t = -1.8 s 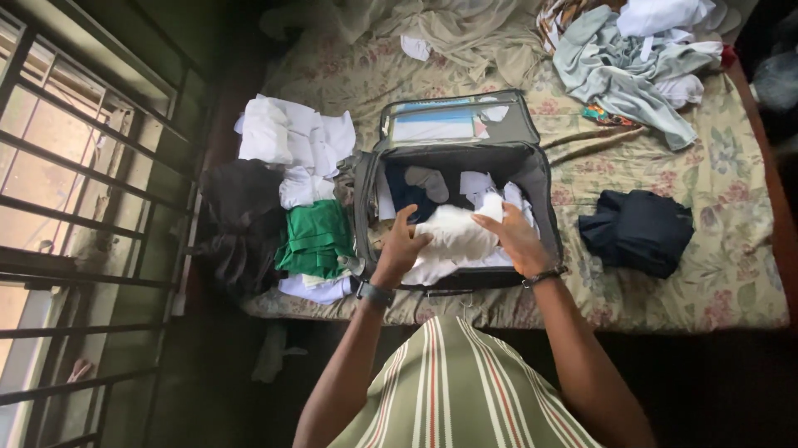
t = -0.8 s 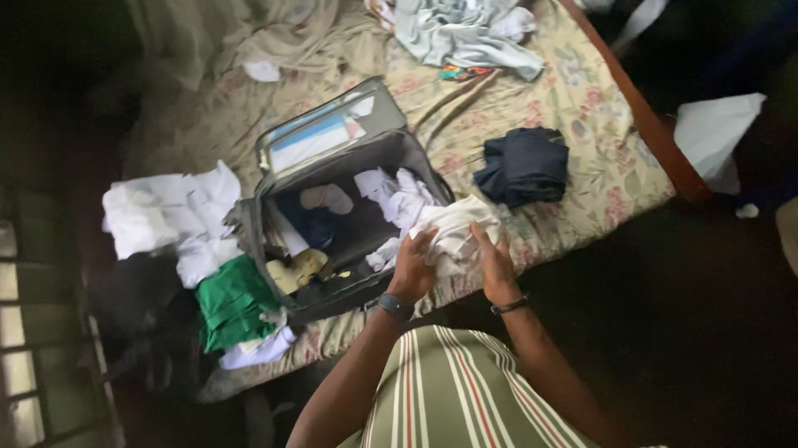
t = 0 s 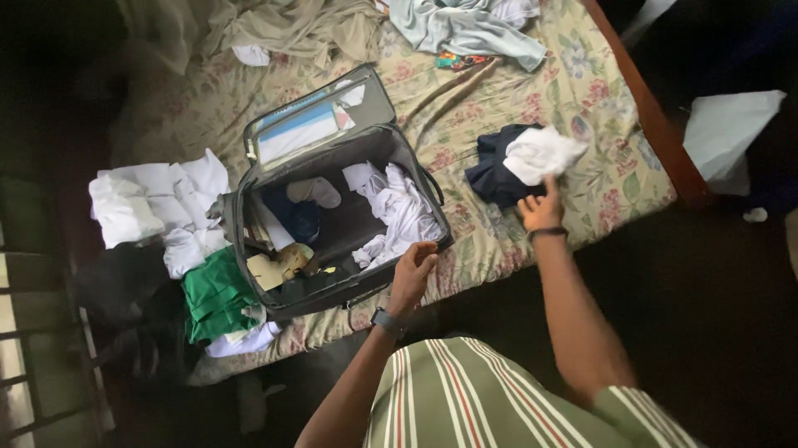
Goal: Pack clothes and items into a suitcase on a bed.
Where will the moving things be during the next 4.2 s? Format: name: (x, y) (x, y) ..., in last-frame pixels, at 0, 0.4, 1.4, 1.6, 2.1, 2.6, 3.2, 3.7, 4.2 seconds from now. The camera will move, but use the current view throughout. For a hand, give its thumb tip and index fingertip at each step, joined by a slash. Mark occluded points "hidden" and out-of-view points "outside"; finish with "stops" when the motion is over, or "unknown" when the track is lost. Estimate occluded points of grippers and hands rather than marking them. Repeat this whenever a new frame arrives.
long white socks: (370, 251) (370, 251) (360, 256) (368, 259) (307, 245) (285, 226) (290, 218) (313, 225) (316, 209)
left hand: (434, 256)/(433, 247) (396, 262)/(405, 265) (313, 249)/(316, 247) (306, 253)/(310, 252) (285, 244)/(276, 229) (219, 223)/(222, 221) (144, 245)/(160, 253) (264, 232)/(268, 214) (252, 239)/(251, 222)
right hand: (551, 176)/(539, 181) (453, 222)/(447, 220) (357, 258)/(361, 247) (368, 263)/(372, 251) (313, 250)/(319, 248) (320, 213)/(319, 213) (359, 175)/(364, 182) (276, 206)/(280, 214) (326, 187)/(324, 181)

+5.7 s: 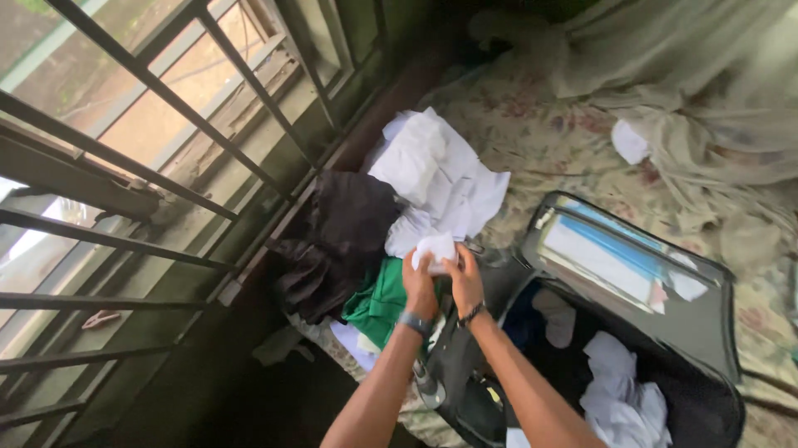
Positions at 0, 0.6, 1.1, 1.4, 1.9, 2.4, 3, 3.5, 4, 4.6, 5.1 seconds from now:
long white socks: (435, 251) (415, 147) stops
short white socks: (555, 316) (555, 316) (555, 316) (555, 316) (555, 316) (546, 323) (604, 412) (596, 420) (571, 427) (573, 406) (475, 317)
left hand: (426, 257)/(422, 248) (400, 198)/(390, 192) (489, 289)/(489, 276) (551, 390)/(553, 376) (560, 346)/(561, 337) (544, 318)/(526, 320) outside outside/(601, 413) outside outside (462, 385)/(464, 341)
right hand: (446, 262)/(454, 246) (435, 206)/(446, 184) (500, 293)/(508, 273) (556, 391)/(568, 372) (588, 394)/(601, 379) (581, 378)/(590, 364) (591, 423)/(591, 403) (620, 424)/(601, 408) (641, 446)/(614, 413) (674, 412)/(653, 397) (550, 368)/(535, 352)

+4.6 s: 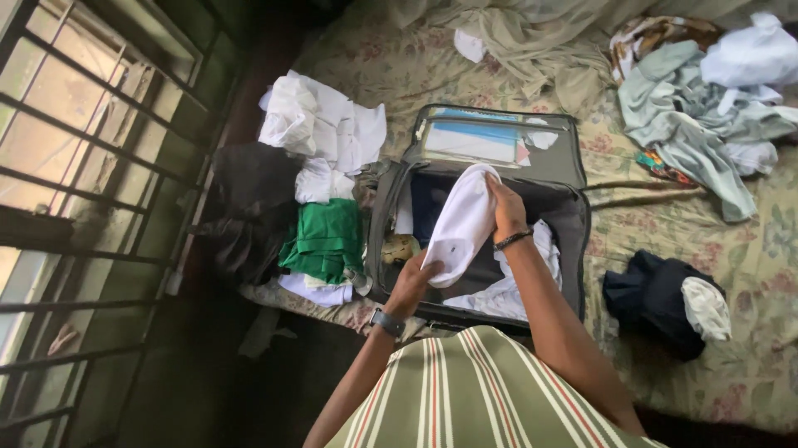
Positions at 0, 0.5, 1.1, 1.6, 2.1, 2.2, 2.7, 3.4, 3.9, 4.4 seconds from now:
short white socks: (460, 225) (374, 201) (285, 116) stops
white T-shirt: (514, 284) (514, 284) (514, 284) (514, 284) (514, 284) (513, 259) (508, 254) (489, 237) (494, 224) (486, 225)
left hand: (445, 266)/(451, 258) (351, 229)/(345, 202) (298, 127)/(288, 129) (449, 210)/(453, 214) (511, 236)/(513, 235) (514, 241)/(515, 238) (490, 250)/(487, 246) (488, 218)/(486, 223) (500, 214)/(499, 169) (516, 196)/(515, 180)
right hand: (494, 178)/(484, 178) (410, 191)/(404, 191) (408, 195)/(400, 196) (467, 217)/(463, 214) (518, 238)/(521, 231) (518, 243)/(523, 234) (528, 254)/(517, 250) (541, 240)/(524, 235) (533, 226)/(534, 211) (494, 254)/(506, 234)

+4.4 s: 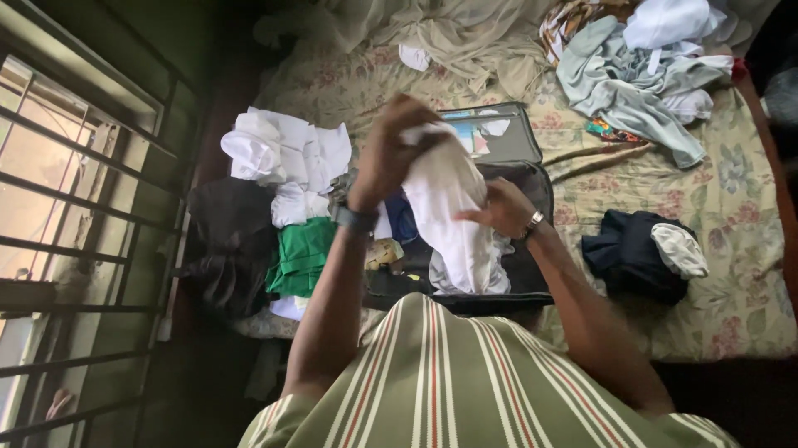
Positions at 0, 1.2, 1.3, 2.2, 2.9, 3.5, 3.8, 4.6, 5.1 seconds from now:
white T-shirt: (449, 199) (489, 217) (489, 221) (449, 216) (455, 227) (454, 207) (450, 232) (446, 238) (447, 224)
left hand: (450, 145)/(446, 130) (402, 172)/(411, 172) (408, 176)/(419, 181) (370, 191)/(366, 190) (352, 210)/(349, 209) (452, 209)/(447, 202) (435, 208)/(439, 198) (421, 227)/(417, 232) (424, 234)/(414, 211)
right hand: (458, 220)/(466, 201) (532, 217)/(523, 207) (532, 212)/(520, 203) (536, 228)/(541, 202) (564, 209)/(555, 214) (483, 210)/(462, 203) (468, 222)/(481, 175) (477, 224)/(475, 230) (469, 244)/(474, 208)

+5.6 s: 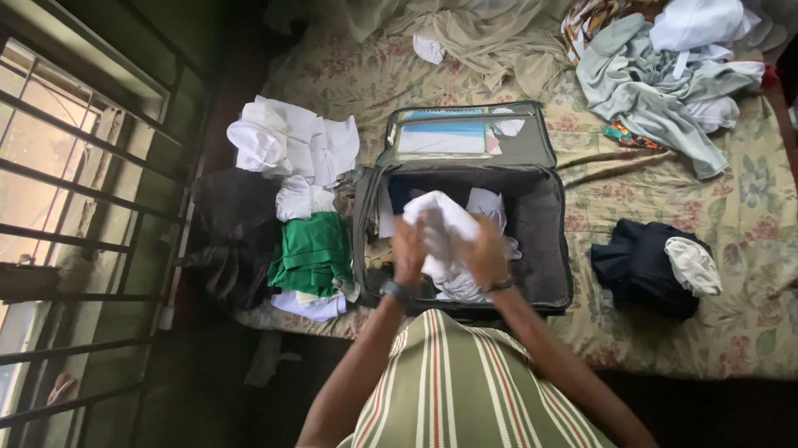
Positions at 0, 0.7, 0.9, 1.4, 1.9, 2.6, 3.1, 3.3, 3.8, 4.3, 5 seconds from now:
white T-shirt: (440, 230) (454, 236) (428, 242) (381, 251) (304, 202) stops
white undershirt: (464, 284) (464, 284) (464, 284) (464, 284) (464, 284) (464, 284) (463, 199) (465, 214) (499, 178) (478, 297) (533, 324)
left hand: (428, 217)/(414, 216) (413, 232)/(398, 226) (412, 246)/(406, 236) (360, 250)/(360, 245) (303, 218)/(287, 226) (446, 264)/(449, 259) (448, 268)/(451, 260) (440, 267)/(442, 259) (464, 232)/(460, 219) (469, 206)/(468, 187) (423, 254)/(408, 242)
right hand: (451, 236)/(467, 223) (446, 236)/(447, 235) (435, 246)/(431, 247) (411, 252)/(414, 254) (445, 269)/(441, 275) (478, 284)/(480, 282) (477, 285)/(476, 275) (476, 288)/(479, 286) (491, 220)/(482, 222) (481, 241)/(485, 196) (670, 141)/(678, 143)

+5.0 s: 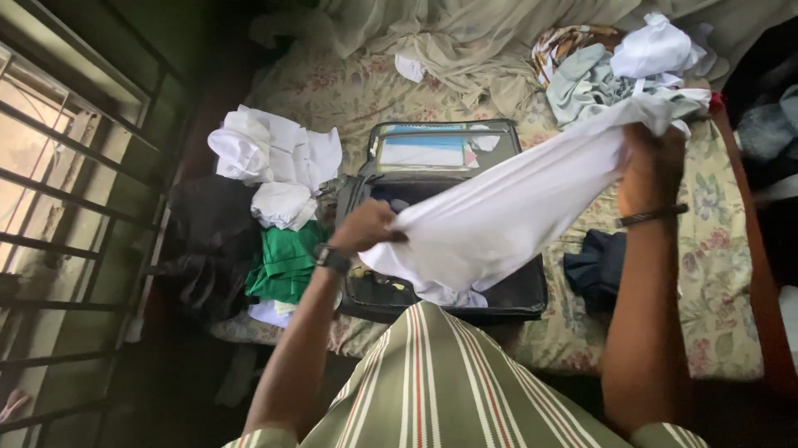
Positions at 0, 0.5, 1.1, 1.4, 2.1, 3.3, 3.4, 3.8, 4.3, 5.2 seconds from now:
white undershirt: (505, 212) (484, 176) (435, 246) (432, 248) (447, 198) (445, 228) (441, 225) (442, 211) (443, 202) (447, 238)
left hand: (407, 238)/(392, 228) (337, 174)/(337, 151) (387, 237)/(384, 243) (365, 214)/(364, 215) (336, 181)/(339, 177) (429, 209)/(441, 199) (416, 205)/(429, 194) (392, 191)/(404, 182) (439, 197)/(435, 181) (438, 231)/(439, 215)
right hand: (629, 123)/(636, 125) (568, 202)/(578, 179) (502, 230)/(491, 229) (505, 217)/(504, 215) (543, 209)/(551, 187) (454, 227)/(461, 198) (466, 222)/(469, 209) (488, 196)/(484, 199) (471, 200)/(453, 188) (448, 221)/(443, 225)

